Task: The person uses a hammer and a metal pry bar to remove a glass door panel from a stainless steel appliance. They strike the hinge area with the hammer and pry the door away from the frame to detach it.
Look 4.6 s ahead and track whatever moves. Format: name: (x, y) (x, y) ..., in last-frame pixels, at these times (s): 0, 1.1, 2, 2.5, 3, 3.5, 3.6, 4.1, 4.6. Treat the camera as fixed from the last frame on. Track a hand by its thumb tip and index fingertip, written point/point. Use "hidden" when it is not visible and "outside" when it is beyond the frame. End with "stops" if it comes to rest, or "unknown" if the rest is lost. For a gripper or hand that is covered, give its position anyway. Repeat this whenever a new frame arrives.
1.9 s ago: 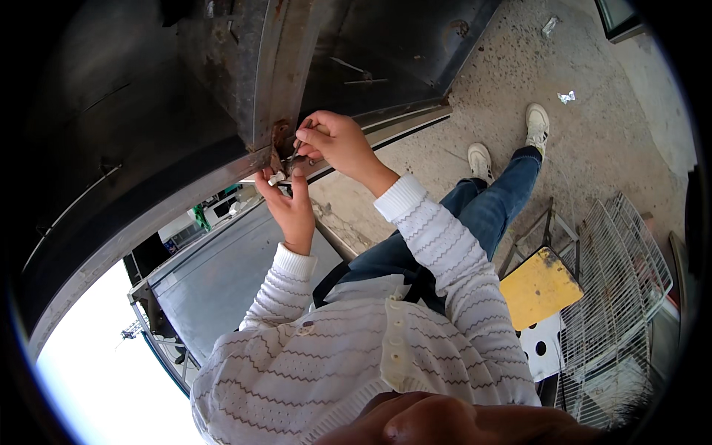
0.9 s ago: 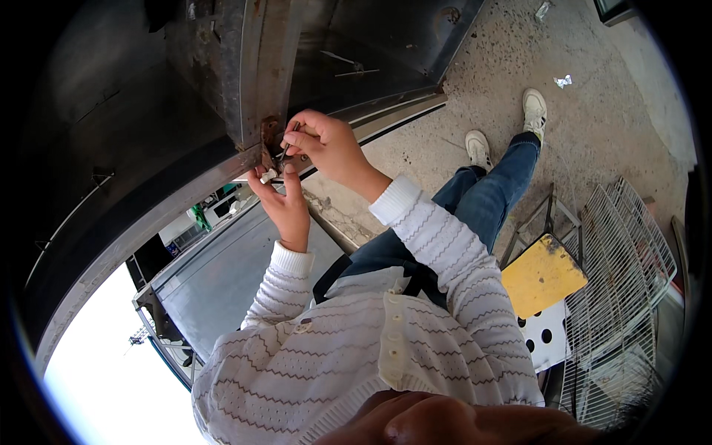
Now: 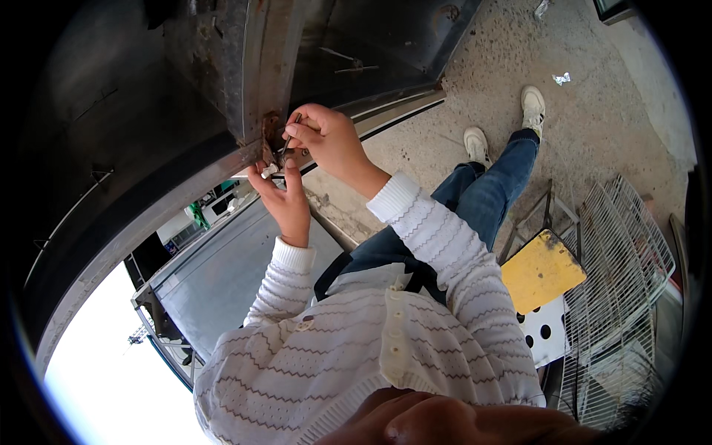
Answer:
small L-shaped metal pry tool: (287, 145) (301, 138) (341, 98) (340, 89) (332, 104) (329, 107) (328, 105) (327, 104) (328, 92)
hammer with white handle: hidden outside outside outside outside (366, 4) (377, 4) outside (413, 16)
left hand: (290, 162)/(259, 153) (293, 148)/(268, 150) (333, 109)/(342, 94) (334, 97)/(337, 87) (323, 107)/(328, 98) (318, 109)/(325, 102) (320, 112)/(329, 100) (318, 110)/(325, 98) (319, 104)/(326, 89)
right hand: (290, 128)/(292, 127) (301, 125)/(309, 125) (273, 96)/(252, 61) outside outside (353, 48)/(385, 26) (371, 49)/(395, 23) (426, 41)/(435, 8) (415, 66)/(410, 32)

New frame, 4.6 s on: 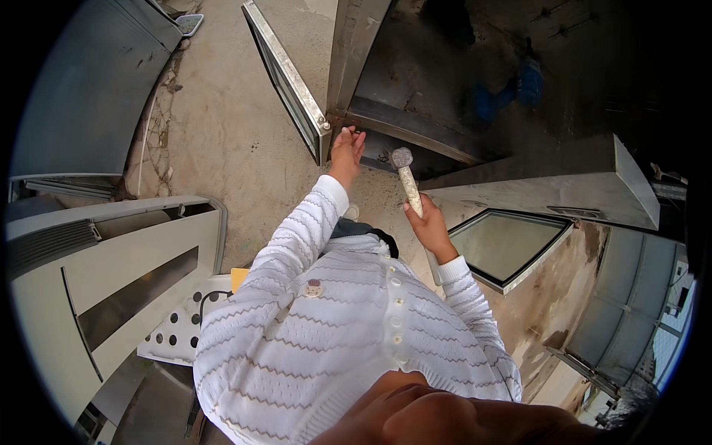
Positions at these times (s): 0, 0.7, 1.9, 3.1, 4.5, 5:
hammer with white handle: (408, 186) (349, 168) (349, 159) (342, 171) (375, 159) (430, 94)
right hand: (406, 205)/(411, 198) (372, 185)/(355, 160) (370, 174)/(353, 151) (370, 181)/(349, 162) (399, 182)/(387, 155) (431, 110)/(437, 93)

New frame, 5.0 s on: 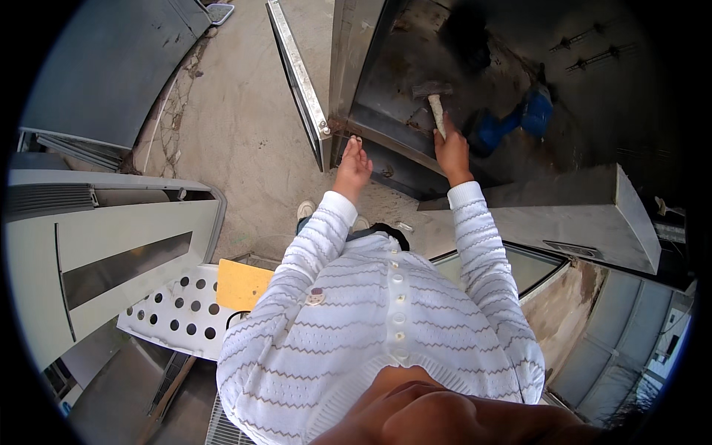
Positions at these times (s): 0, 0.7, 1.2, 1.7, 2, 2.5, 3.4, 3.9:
hammer with white handle: (437, 112) (442, 152) stops
left hand: (352, 137)/(353, 137) (349, 142)/(358, 145) (350, 145)/(361, 151) (350, 145)/(359, 146) (355, 147)/(361, 149) (360, 149)/(363, 147) (345, 133)/(363, 143) (342, 130)/(359, 140)
right hand: (436, 129)/(446, 112) (363, 139)/(356, 147) (362, 143)/(353, 155) (361, 144)/(351, 147) (364, 145)/(353, 148) (364, 145)/(354, 149) (366, 144)/(357, 150) (347, 126)/(350, 139)

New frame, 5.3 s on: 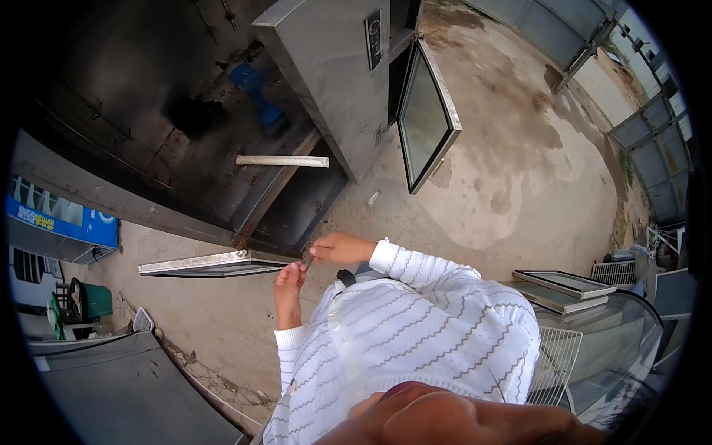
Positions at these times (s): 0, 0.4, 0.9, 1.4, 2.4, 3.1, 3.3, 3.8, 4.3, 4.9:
small L-shaped metal pry tool: (310, 261) (390, 229) (485, 192) (508, 142) (484, 62) (430, 44) (425, 44) (417, 41) stops
metal-framed glass door: (426, 117) (426, 117) (426, 117) (422, 102) (422, 98) (422, 98) (422, 98) (422, 98) (415, 108) (419, 105)
left hand: (292, 264)/(299, 263) (374, 212)/(379, 220) (441, 156)/(439, 160) (459, 100)/(458, 105) (449, 69)/(446, 72) (445, 68)/(440, 73) (445, 65)/(440, 69) (444, 70)/(437, 76) (437, 70)/(428, 85) (438, 73)/(428, 76)
right hand: (312, 252)/(319, 260) (404, 232)/(401, 230) (491, 202)/(488, 202) (513, 149)/(511, 149) (491, 65)/(489, 67) (431, 44)/(429, 45) (426, 44)/(424, 45) (419, 41)/(417, 44) stops

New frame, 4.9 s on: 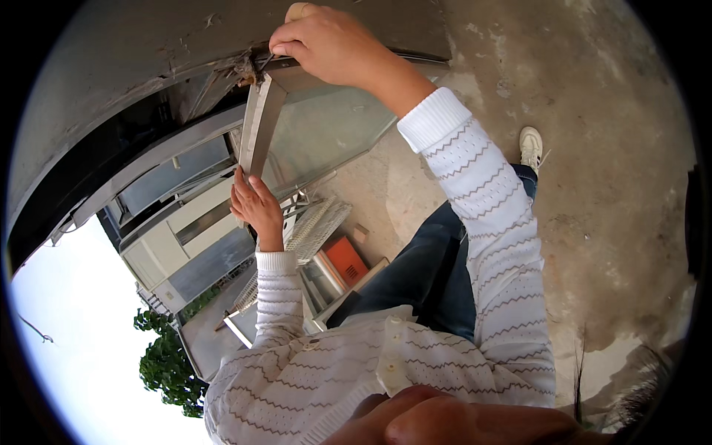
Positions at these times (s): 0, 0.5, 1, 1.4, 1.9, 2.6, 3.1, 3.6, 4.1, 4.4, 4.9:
small L-shaped metal pry tool: (268, 60) (260, 64) (260, 70) (266, 71) (274, 67) (303, 40) (317, 33) (303, 39) (322, 36) (309, 38) (317, 33)
metal-framed glass door: (317, 133) (320, 141) (332, 160) (342, 161) (347, 159) (345, 163) (345, 165) (348, 166) (348, 170) stops
left hand: (254, 177)/(239, 168) (263, 186)/(245, 179) (276, 205)/(261, 196) (285, 207)/(269, 199) (296, 202)/(279, 195) (306, 198)/(288, 194) stops
right hand: (282, 47)/(278, 49) (280, 54)/(277, 55) (267, 63)/(278, 55) (272, 61)/(283, 56) (285, 59)/(290, 57) (307, 43)/(320, 30) (313, 30)/(330, 18) (300, 40)/(316, 21) (319, 39)/(341, 36) (302, 36)/(324, 18) (315, 32)/(335, 17)

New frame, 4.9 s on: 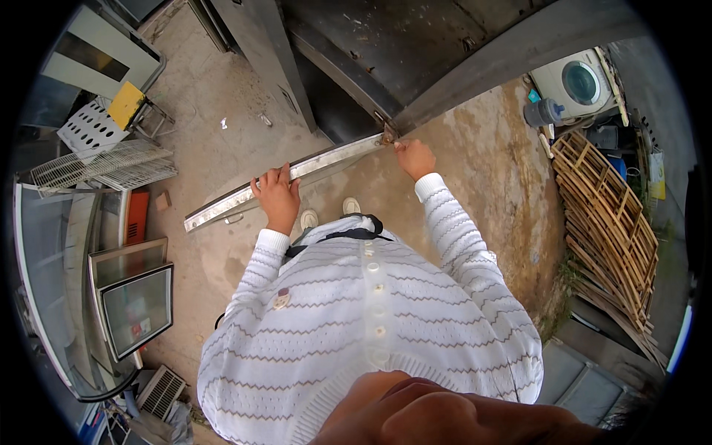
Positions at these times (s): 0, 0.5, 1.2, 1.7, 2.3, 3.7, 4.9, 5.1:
small L-shaped metal pry tool: (394, 142) (391, 144) (384, 154) (378, 163) (381, 150) (392, 141) stops
metal-framed glass door: (294, 179) (297, 180) (287, 186) (293, 181) (312, 172) (317, 170) (311, 179) (316, 176)
left hand: (297, 180)/(288, 163) (297, 182)/(287, 166) (300, 186)/(290, 169) (298, 181)/(288, 164) (278, 185)/(269, 168) (272, 175)/(266, 157) stops
right hand: (397, 145)/(404, 149) (395, 144)/(400, 147) (329, 100)/(338, 110) (383, 163)/(378, 171) (384, 157)/(377, 157) (398, 145)/(395, 145) (383, 130)/(380, 131) (396, 143)/(393, 146)

